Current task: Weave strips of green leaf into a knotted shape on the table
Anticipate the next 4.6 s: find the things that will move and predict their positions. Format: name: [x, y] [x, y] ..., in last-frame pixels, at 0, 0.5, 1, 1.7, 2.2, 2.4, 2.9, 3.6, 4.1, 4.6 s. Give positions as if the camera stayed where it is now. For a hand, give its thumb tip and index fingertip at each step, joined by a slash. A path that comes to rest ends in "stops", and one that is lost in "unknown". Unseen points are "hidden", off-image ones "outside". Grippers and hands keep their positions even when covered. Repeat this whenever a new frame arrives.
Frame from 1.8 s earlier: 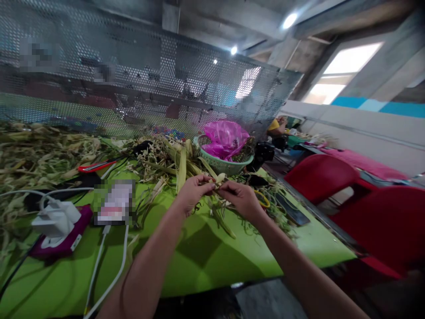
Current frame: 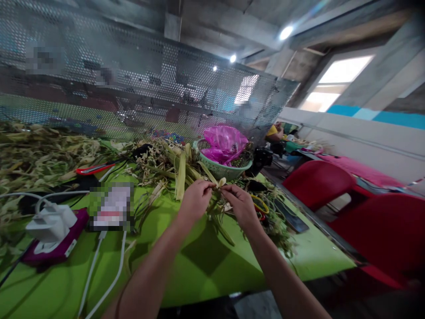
woven green leaf strip knot: [218, 186] [213, 185] [211, 194] [213, 193] [210, 196] [209, 197] [209, 197] [209, 192] stops
left hand: [210, 190]/[217, 188] [212, 183]/[207, 188] [208, 195]/[207, 195] [210, 198]/[208, 196] [208, 197]/[207, 195] [208, 197]/[205, 195] [207, 200]/[208, 195] [203, 195]/[209, 192] stops
right hand: [223, 191]/[221, 192] [213, 190]/[212, 193] [213, 197]/[216, 200] [220, 192]/[213, 187] [216, 197]/[212, 198] [213, 200]/[210, 201] [212, 199]/[209, 196] [214, 195]/[210, 191] [212, 195]/[211, 192] [217, 193]/[218, 192]

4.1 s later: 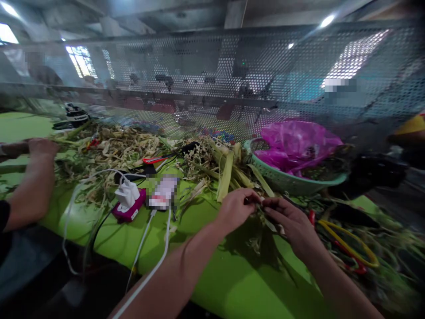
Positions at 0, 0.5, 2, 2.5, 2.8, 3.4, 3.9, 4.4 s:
woven green leaf strip knot: [260, 207] [264, 207] [271, 201] [271, 204] [269, 204] [265, 203] [266, 203] [263, 205]
left hand: [257, 205]/[262, 204] [256, 205]/[261, 205] [261, 194]/[251, 196] [267, 195]/[257, 198] [262, 202]/[260, 200] [265, 205]/[260, 201] [264, 207]/[259, 200] [260, 208]/[263, 203]
right hand: [264, 208]/[264, 205] [273, 209]/[274, 207] [284, 204]/[290, 212] [287, 204]/[290, 209] [284, 201]/[282, 208] [268, 207]/[267, 209] [271, 207]/[270, 208] [269, 209]/[265, 209]

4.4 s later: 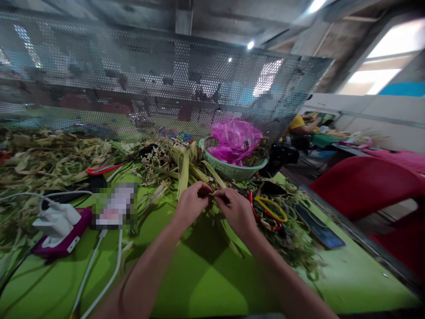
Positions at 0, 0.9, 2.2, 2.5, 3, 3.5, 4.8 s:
woven green leaf strip knot: [212, 195] [212, 195] [218, 189] [216, 190] [218, 193] [217, 187] [221, 196]
left hand: [211, 198]/[212, 193] [211, 198]/[210, 197] [210, 189]/[203, 192] [208, 185]/[201, 190] [218, 191]/[214, 195] [215, 194]/[211, 192] [222, 198]/[218, 200]
right hand: [217, 197]/[215, 198] [217, 197]/[216, 198] [232, 187]/[234, 188] [229, 188]/[233, 194] [216, 197]/[218, 196] [225, 191]/[224, 184] [226, 190]/[229, 196]

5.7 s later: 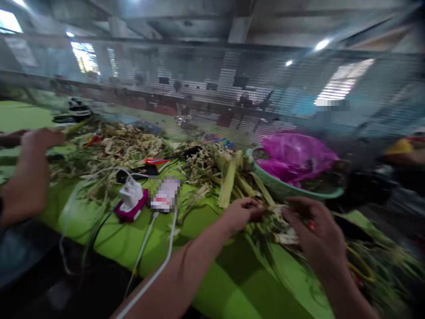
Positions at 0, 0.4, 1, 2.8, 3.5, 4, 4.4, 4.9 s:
woven green leaf strip knot: [272, 213] [268, 216] [261, 211] [244, 196] [265, 203] [267, 202] [272, 211] [258, 201]
scissors with red and yellow handles: [356, 264] [356, 264] [356, 264] [356, 264] [356, 264] [356, 264] [356, 264] [337, 254]
left hand: [268, 211]/[260, 211] [263, 218]/[265, 214] [264, 216]/[264, 209] [255, 195]/[256, 196] [266, 204]/[258, 201] [262, 207]/[258, 202] [269, 212]/[266, 208] [261, 202]/[254, 202]
right hand: [277, 207]/[281, 201] [194, 199]/[184, 197] [179, 201]/[171, 203] [246, 193]/[243, 193] [270, 202]/[270, 206] [272, 207]/[271, 203] [273, 207]/[272, 206] [297, 214]/[291, 208]

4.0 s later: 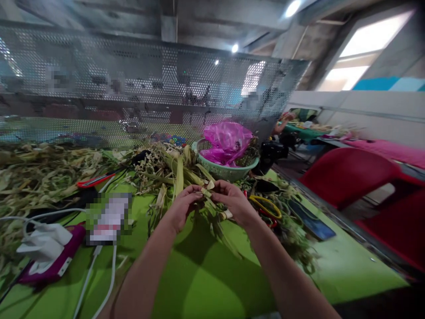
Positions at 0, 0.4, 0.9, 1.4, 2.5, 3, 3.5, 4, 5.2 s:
woven green leaf strip knot: [207, 190] [212, 196] [201, 191] [201, 191] [197, 191] [199, 192] stops
scissors with red and yellow handles: [264, 207] [264, 207] [259, 206] [254, 205] [269, 190] [254, 223] [245, 226] [236, 223] [230, 218]
right hand: [209, 194]/[210, 190] [210, 193]/[212, 192] [229, 192]/[226, 188] [270, 218]/[257, 201] [276, 201]/[266, 185] [260, 224]/[250, 235] [250, 228]/[235, 227] [236, 220]/[224, 226] [222, 227]/[221, 214]

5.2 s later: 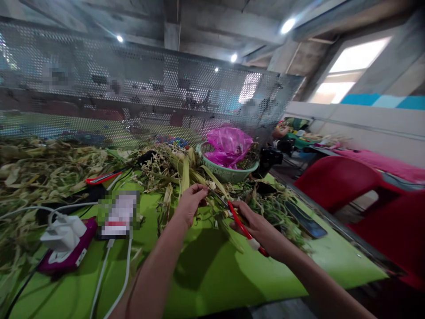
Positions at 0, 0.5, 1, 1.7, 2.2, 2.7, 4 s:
scissors with red and yellow handles: [235, 216] [235, 215] [240, 212] hidden hidden [234, 220] [230, 225]
left hand: [210, 191]/[207, 191] [210, 192]/[207, 191] [207, 189]/[207, 187] [206, 186]/[199, 185] [211, 189]/[203, 188] [211, 189]/[202, 185] [201, 186]/[194, 184]

